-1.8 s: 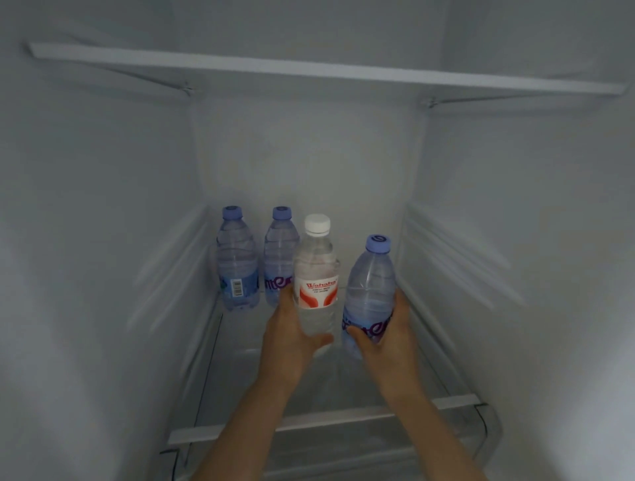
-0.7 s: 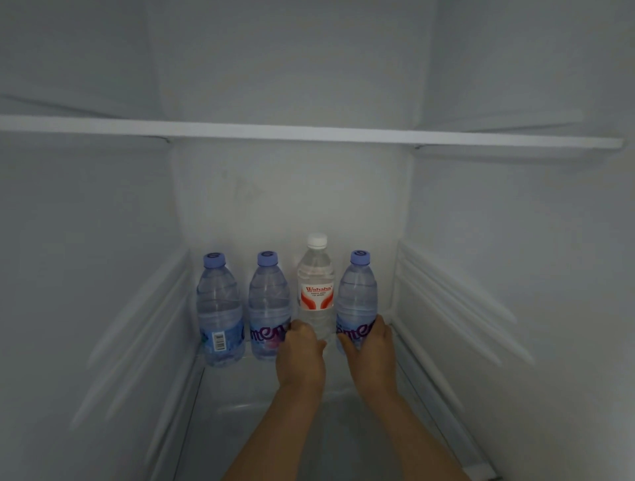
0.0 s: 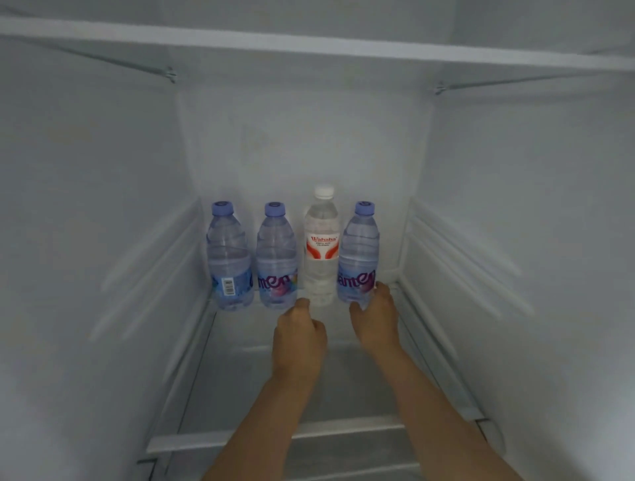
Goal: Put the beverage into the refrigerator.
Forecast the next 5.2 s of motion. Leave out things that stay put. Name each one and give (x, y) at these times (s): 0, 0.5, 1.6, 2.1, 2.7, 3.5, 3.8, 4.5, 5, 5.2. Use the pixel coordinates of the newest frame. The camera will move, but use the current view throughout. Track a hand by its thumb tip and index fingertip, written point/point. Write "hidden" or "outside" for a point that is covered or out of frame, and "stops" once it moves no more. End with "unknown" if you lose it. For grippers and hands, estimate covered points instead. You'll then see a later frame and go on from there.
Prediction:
clear water bottle with red and white label: (321, 245) (305, 287) hidden hidden hidden hidden hidden hidden hidden hidden
blue water bottle: (359, 253) (347, 299) hidden hidden hidden hidden hidden hidden hidden hidden
left hand: (309, 323)/(309, 303) outside/(323, 472) unknown
right hand: (359, 306)/(366, 294) outside/(397, 453) unknown

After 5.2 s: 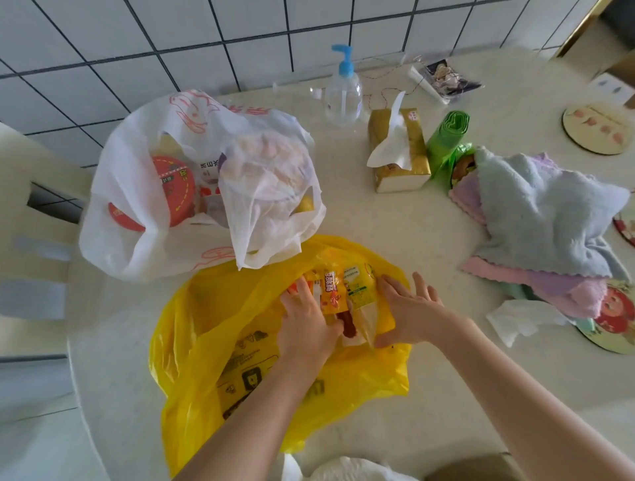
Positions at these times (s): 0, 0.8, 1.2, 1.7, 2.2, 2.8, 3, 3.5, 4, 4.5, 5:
clear water bottle with red and white label: (304, 290) (304, 290) (304, 290) (258, 391) outside outside hidden hidden hidden hidden hidden
drink bottle with yellow label and cap: (360, 289) (360, 289) (360, 289) (363, 346) (336, 442) outside outside outside outside outside outside
yellow plastic bag: (276, 347) (284, 343) (290, 348) (290, 348) (290, 348) (290, 348) (290, 348) (290, 348) (290, 348) hidden hidden
left hand: (342, 318)/(297, 274) (318, 353)/(294, 286) (320, 342)/(291, 286) (301, 380)/(273, 327) (245, 467)/(227, 391) outside outside unknown
right hand: (371, 344)/(378, 274) (361, 303)/(370, 279) (351, 313)/(377, 268) (345, 342)/(375, 330) (311, 452)/(338, 438) outside outside outside unknown

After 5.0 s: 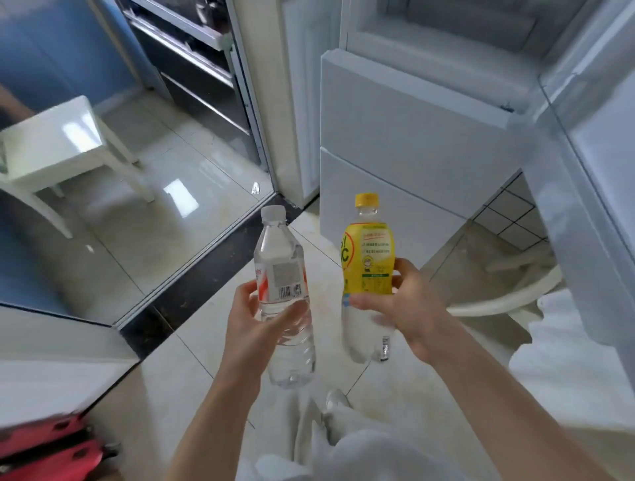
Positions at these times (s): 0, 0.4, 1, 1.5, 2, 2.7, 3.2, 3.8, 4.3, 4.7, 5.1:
clear water bottle with red and white label: (284, 296) (297, 187) (381, 14) outside outside outside outside outside outside outside hidden
drink bottle with yellow label and cap: (367, 278) (356, 164) outside outside outside outside outside outside outside outside hidden
left hand: (305, 302)/(275, 279) (309, 188)/(291, 167) outside outside outside outside outside outside outside (413, 36)/(429, 23) (370, 153)/(377, 152)
right hand: (344, 302)/(367, 264) (334, 183)/(363, 165) outside outside outside outside outside outside outside (431, 60)/(448, 51) (372, 187)/(390, 186)

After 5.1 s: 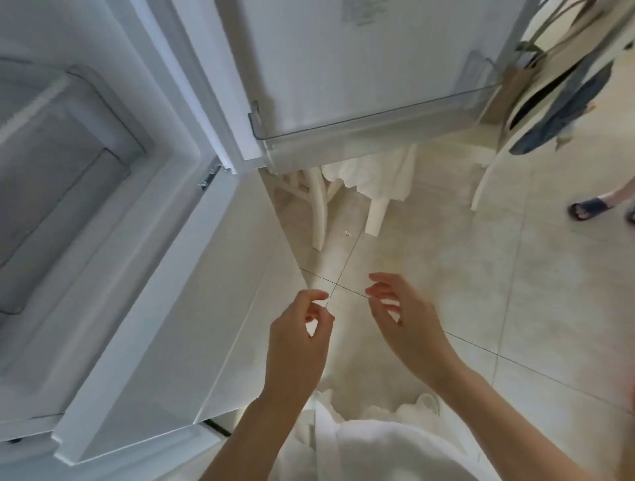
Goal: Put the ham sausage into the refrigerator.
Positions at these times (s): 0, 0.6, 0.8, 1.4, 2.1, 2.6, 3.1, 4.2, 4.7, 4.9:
yellow plastic bag: hidden (402, 38) (402, 38) (402, 38) (402, 38) (402, 38) (402, 38) (373, 60) (377, 53) (377, 53)
left hand: (326, 310)/(332, 299) (576, 298)/(580, 291) (572, 263)/(584, 256) (576, 105)/(584, 96) (543, 58)/(543, 54) (447, 27)/(446, 24) (400, 44)/(389, 48) (363, 79)/(331, 67) (359, 65)/(349, 64) (354, 73)/(346, 75)
right hand: (374, 298)/(368, 277) outside/(634, 282) outside (615, 114)/(610, 101) (552, 34)/(541, 30) (473, 18)/(462, 17) (410, 4)/(400, 5) (364, 29)/(352, 25) (378, 29)/(374, 31) (380, 40)/(373, 36)

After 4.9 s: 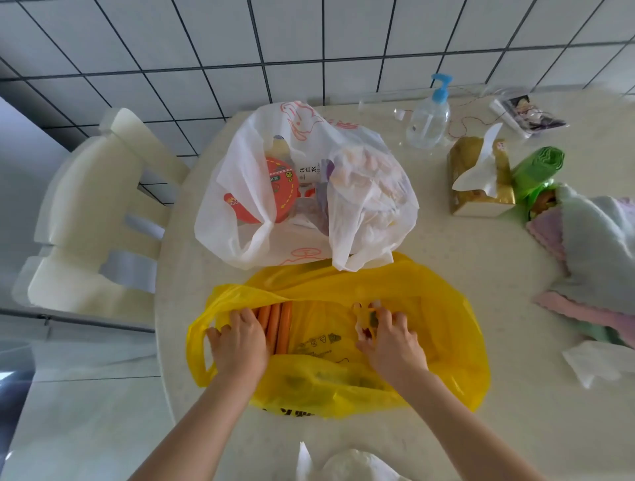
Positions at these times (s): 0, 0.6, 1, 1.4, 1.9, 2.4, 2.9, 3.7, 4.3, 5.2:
bunch of orange ham sausages: (273, 325) (273, 325) (276, 309) (270, 304) (274, 317) (267, 410) outside hidden hidden hidden
yellow sausage packet: (368, 321) (368, 321) (364, 309) (353, 324) (359, 357) (356, 385) (311, 461) outside outside outside
left hand: (255, 328)/(247, 318) (279, 329)/(251, 311) (288, 329)/(248, 307) (262, 315)/(253, 308) (301, 313)/(293, 313) (308, 364)/(306, 369) (274, 444)/(270, 432) outside outside outside
right hand: (354, 336)/(380, 311) (362, 341)/(368, 305) (373, 335)/(375, 298) (366, 339)/(361, 308) (355, 345)/(361, 317) (361, 390)/(352, 357) outside/(309, 450) outside outside outside

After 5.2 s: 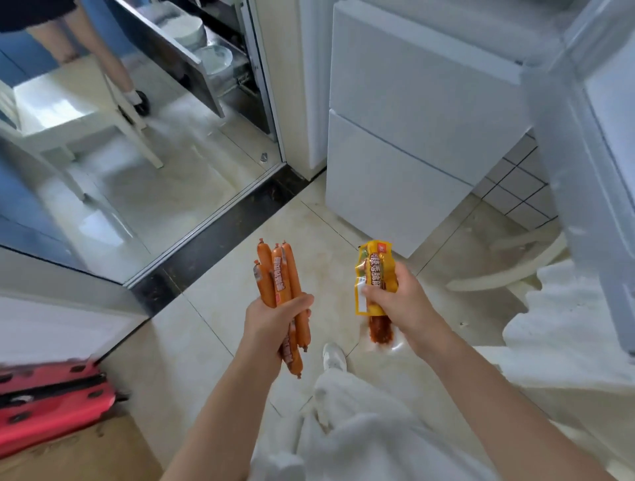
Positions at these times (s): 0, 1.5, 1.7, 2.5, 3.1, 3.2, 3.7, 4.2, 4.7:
bunch of orange ham sausages: (283, 305) outside outside outside outside outside outside outside outside
yellow sausage packet: (377, 293) outside outside outside hidden hidden hidden outside hidden
left hand: (313, 298)/(301, 295) outside outside outside outside outside outside outside outside
right hand: (361, 284)/(370, 267) outside outside outside unknown

